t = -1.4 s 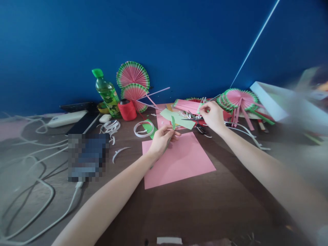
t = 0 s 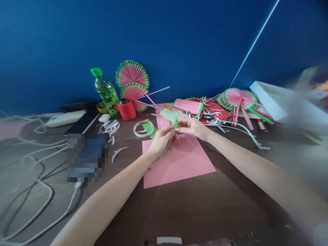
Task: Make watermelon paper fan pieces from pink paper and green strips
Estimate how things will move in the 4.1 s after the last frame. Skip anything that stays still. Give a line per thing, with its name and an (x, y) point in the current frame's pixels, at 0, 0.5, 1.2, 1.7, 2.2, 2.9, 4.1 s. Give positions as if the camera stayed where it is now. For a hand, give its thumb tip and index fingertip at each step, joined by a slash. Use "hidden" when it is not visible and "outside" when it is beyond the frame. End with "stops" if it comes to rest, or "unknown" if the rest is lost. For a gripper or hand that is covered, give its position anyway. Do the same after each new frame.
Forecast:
green paper strip: (171, 139) (171, 140) (171, 136) (170, 138) (169, 137) (181, 123) (178, 125)
left hand: (177, 131)/(180, 127) (178, 134)/(180, 138) (177, 131)/(181, 135) (179, 132)/(180, 135) (178, 130)/(174, 133) (175, 132)/(178, 132) (174, 130)/(179, 133)
right hand: (176, 131)/(173, 128) (177, 129)/(175, 129) (175, 123)/(179, 129) (184, 111)/(186, 117) (174, 126)/(177, 130) (186, 114)/(188, 122) (181, 118)/(183, 126)

